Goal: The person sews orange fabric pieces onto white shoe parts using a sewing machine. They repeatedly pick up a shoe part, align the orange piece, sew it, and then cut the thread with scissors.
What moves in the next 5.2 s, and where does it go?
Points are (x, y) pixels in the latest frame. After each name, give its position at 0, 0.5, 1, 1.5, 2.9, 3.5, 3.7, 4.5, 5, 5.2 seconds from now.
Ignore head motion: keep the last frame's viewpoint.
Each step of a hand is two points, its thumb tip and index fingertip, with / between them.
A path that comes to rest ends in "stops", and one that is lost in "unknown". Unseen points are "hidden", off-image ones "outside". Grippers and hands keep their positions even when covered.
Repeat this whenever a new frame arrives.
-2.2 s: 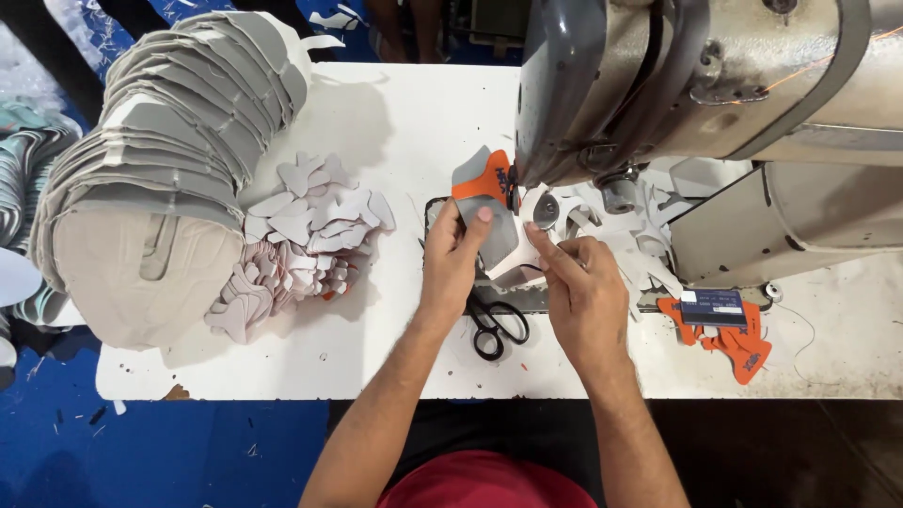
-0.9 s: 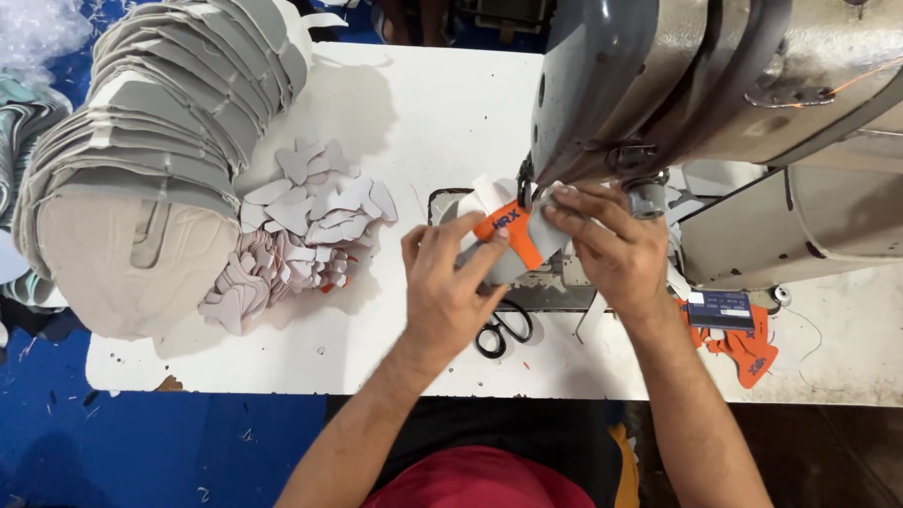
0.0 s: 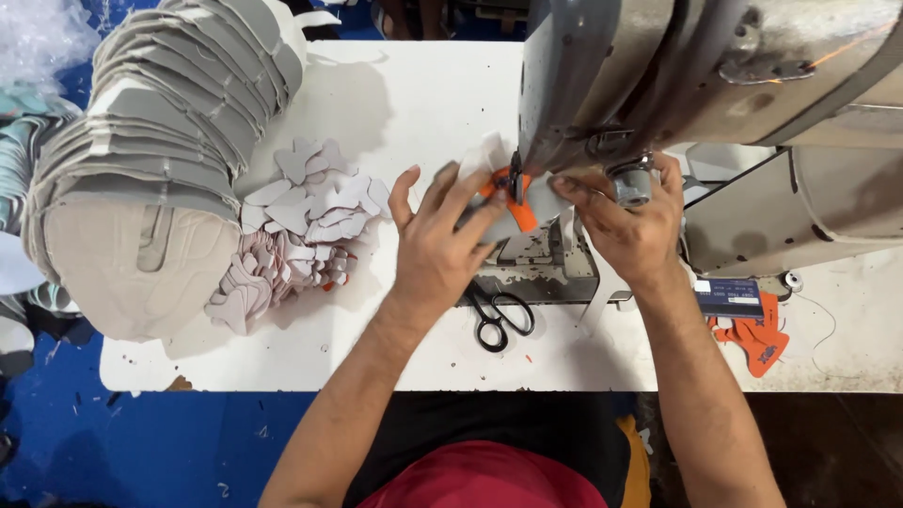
grey and white shoe upper with orange patch: (519, 198) (498, 176) (490, 174) stops
grey and white shoe upper: (137, 262) (137, 262) (137, 262) (202, 291) (479, 266) (477, 268) (476, 269) (475, 272) (483, 284) (480, 286)
bunch of orange patches with white backs: (240, 301) (240, 301) (240, 301) (240, 301) (240, 301) (240, 301) (240, 301) (240, 301) (227, 329) (240, 311)
left hand: (495, 247)/(500, 204) (477, 210)/(488, 179) (182, 287)/(129, 306) (126, 365)/(103, 362) (497, 303)/(483, 303) (500, 304)/(475, 310) (501, 308)/(475, 312) (496, 316)/(473, 320) (254, 356)/(201, 311) (263, 337)/(234, 277)
right hand: (576, 192)/(558, 186) (837, 250)/(884, 230) (733, 315)/(744, 303) (532, 372)/(514, 360) (547, 306)/(536, 288) (544, 307)/(531, 293) (544, 311)/(530, 294) (528, 312)/(539, 302) (535, 319)/(545, 305) (535, 322)/(545, 310)

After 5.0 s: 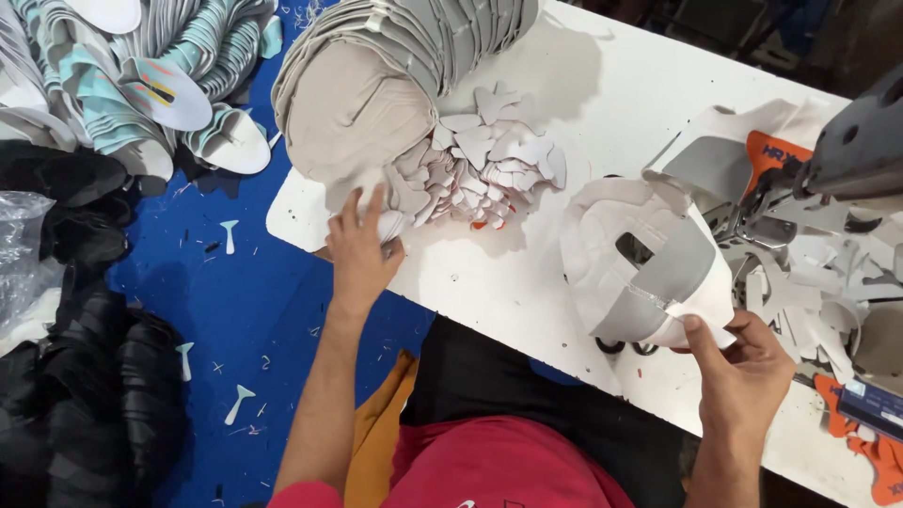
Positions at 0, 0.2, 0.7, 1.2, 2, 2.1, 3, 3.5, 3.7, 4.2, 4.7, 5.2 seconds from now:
grey and white shoe upper: (649, 265) (648, 266) (644, 269) (651, 268) (665, 268) (665, 267) (669, 255) (666, 257) (661, 255) (691, 336) (722, 392) (743, 249)
bunch of orange patches with white backs: (384, 212) (399, 201) (378, 200) (404, 205) (434, 180) stops
orange HRX patch: hidden hidden hidden (408, 217) (589, 285) (625, 303) (677, 297) (668, 300) (662, 301) (669, 373) (700, 393) (736, 242)
left hand: (398, 244)/(382, 185) (411, 231)/(415, 168) (400, 212)/(375, 205) (413, 232)/(392, 202) (585, 279)/(594, 264) (628, 300)/(638, 276) (680, 298)/(675, 278) (667, 309)/(644, 268) (674, 303)/(672, 290) (672, 365)/(669, 335) (695, 411)/(687, 354) (733, 254)/(725, 194)
right hand: (692, 318)/(704, 310) (694, 320)/(705, 314) (690, 327)/(699, 323) (699, 323)/(713, 315) (703, 312)/(709, 307) (699, 310)/(705, 306) (696, 310)/(707, 289) (687, 312)/(698, 298) (683, 314)/(701, 298) (730, 393)/(774, 353) (762, 460)/(726, 376) (795, 305)/(754, 232)

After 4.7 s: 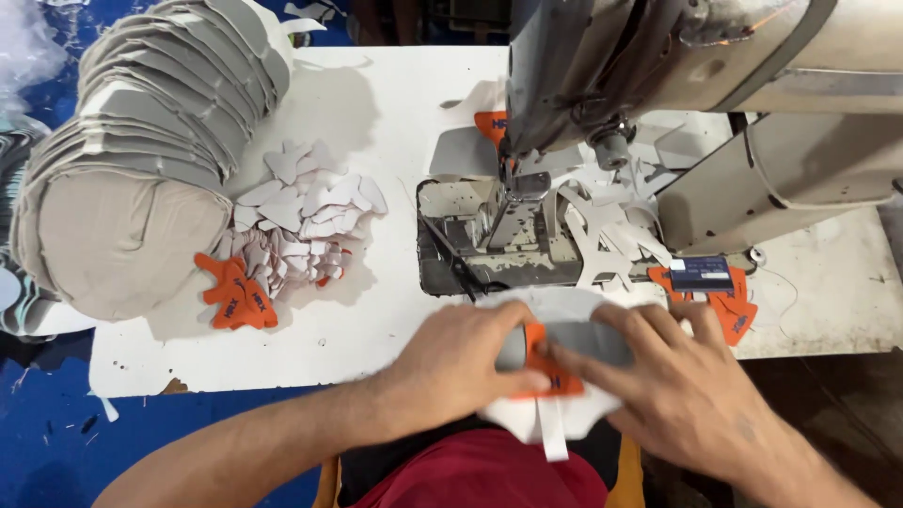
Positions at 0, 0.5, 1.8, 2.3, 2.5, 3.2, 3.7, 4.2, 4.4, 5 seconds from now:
grey and white shoe upper with orange patch: (477, 141) (477, 141) (477, 141) (477, 141) (477, 141) (477, 141) (477, 141) (473, 99) (450, 162) (438, 168)
grey and white shoe upper: (553, 360) (531, 224) (527, 207) (534, 187) (525, 190) (498, 188) (493, 191) (495, 198) (516, 219) (514, 206)
orange HRX patch: (545, 367) (527, 215) (520, 192) (512, 164) (505, 159) (499, 149) (489, 153) (486, 169) (506, 205) (504, 184)
left hand: (542, 388)/(523, 337) (526, 232)/(500, 184) (502, 194)/(499, 147) (504, 156)/(528, 137) (499, 158)/(525, 143) (485, 169)/(485, 121) (478, 170)/(482, 126) (482, 188)/(477, 158) (514, 230)/(501, 201) (518, 196)/(505, 176)
right hand: (618, 396)/(553, 343) (591, 252)/(536, 206) (577, 241)/(549, 206) (536, 239)/(531, 190) (521, 232)/(521, 186) (572, 198)/(550, 177) (562, 196)/(538, 175) (567, 203)/(560, 162) (580, 165)/(570, 150) (551, 134)/(553, 116)

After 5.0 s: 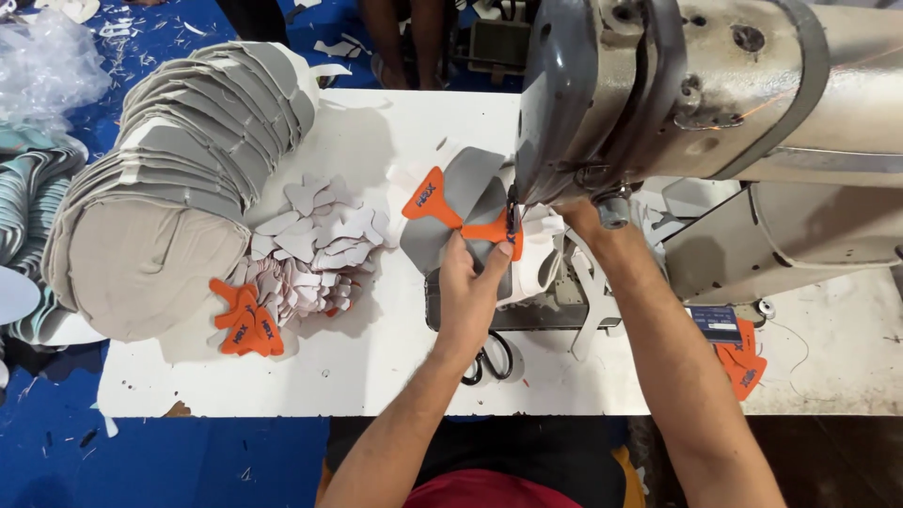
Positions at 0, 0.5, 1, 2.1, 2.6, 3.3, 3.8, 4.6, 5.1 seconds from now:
grey and white shoe upper with orange patch: (440, 200) (440, 200) (440, 200) (440, 227) (420, 233) (456, 55) hidden hidden hidden
grey and white shoe upper: (508, 251) (505, 253) (501, 262) (495, 266) (495, 266) (498, 253) (501, 249) (494, 247) (497, 266)
orange HRX patch: (498, 231) (493, 236) (487, 244) (486, 258) (486, 258) (496, 236) (494, 228) (484, 214) (485, 256)
black scissors: (483, 353) (483, 353) (479, 389) (442, 332) (455, 340) (476, 346) stops
left hand: (511, 245)/(500, 223) (501, 247)/(495, 225) (498, 253)/(495, 228) (409, 270)/(395, 257) (393, 276)/(383, 257) (502, 244)/(502, 232) (504, 239)/(499, 219) (458, 235)/(465, 227) (464, 271)/(458, 267)
right hand: (549, 179)/(551, 162) (489, 362)/(489, 341) (487, 393)/(488, 356) (443, 353)/(457, 336) (441, 348)/(454, 335) (527, 322)/(533, 290) (518, 305)/(519, 275) (543, 280)/(530, 246) (545, 293)/(543, 249)

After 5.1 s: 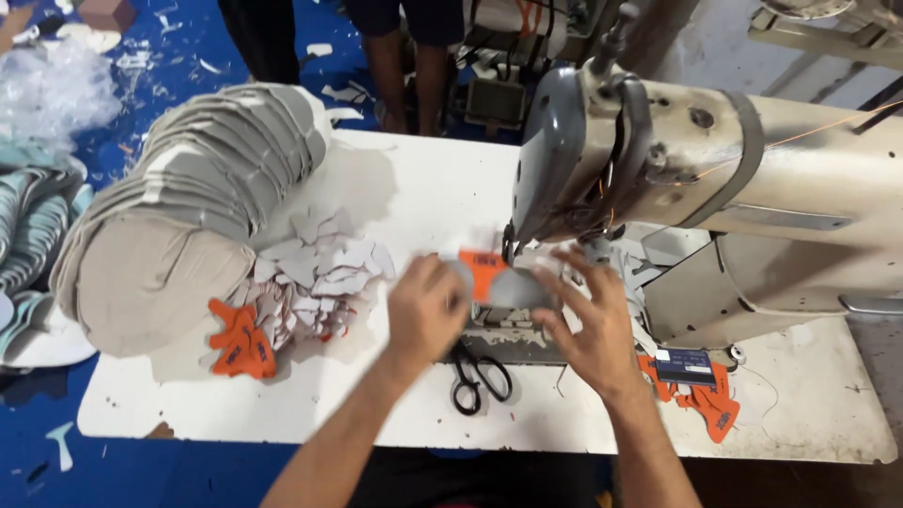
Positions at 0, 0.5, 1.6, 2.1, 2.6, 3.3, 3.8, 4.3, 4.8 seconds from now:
grey and white shoe upper: (494, 279) (498, 274) (503, 253) (491, 230) stops
grey and white shoe upper: (162, 279) (162, 279) (162, 279) (162, 279) (162, 279) (123, 353) (478, 331) (461, 311) (457, 308)
orange HRX patch: (483, 270) (497, 273) (503, 250) (496, 225) stops
left hand: (462, 285)/(458, 280) (486, 322)/(489, 286) (474, 283)/(485, 257) (474, 263)/(477, 249) (155, 319)/(100, 332) (70, 438)/(52, 440) (417, 354)/(382, 330) (478, 352)/(459, 322) (471, 356)/(454, 359)
right hand: (536, 305)/(535, 264) (559, 285)/(535, 263) (561, 264)/(552, 257) (770, 330)/(809, 302) unknown

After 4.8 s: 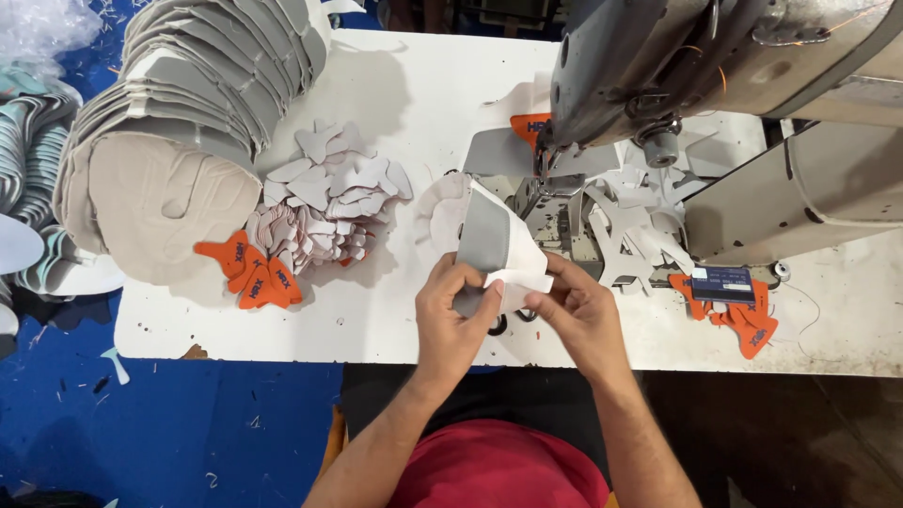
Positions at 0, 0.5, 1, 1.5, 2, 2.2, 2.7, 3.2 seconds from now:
grey and white shoe upper: (483, 237) (479, 241) (477, 242) (485, 252) (495, 256) (495, 245) (492, 241) (489, 249)
orange HRX patch: hidden hidden hidden (243, 296) (399, 298) (491, 294) (504, 277) (498, 281)
left hand: (501, 286)/(483, 290) (499, 288)/(484, 288) (502, 280)/(470, 283) (260, 299)/(227, 294) (397, 303)/(388, 279) (489, 292)/(488, 278) (504, 278)/(496, 264) (498, 276)/(461, 249)

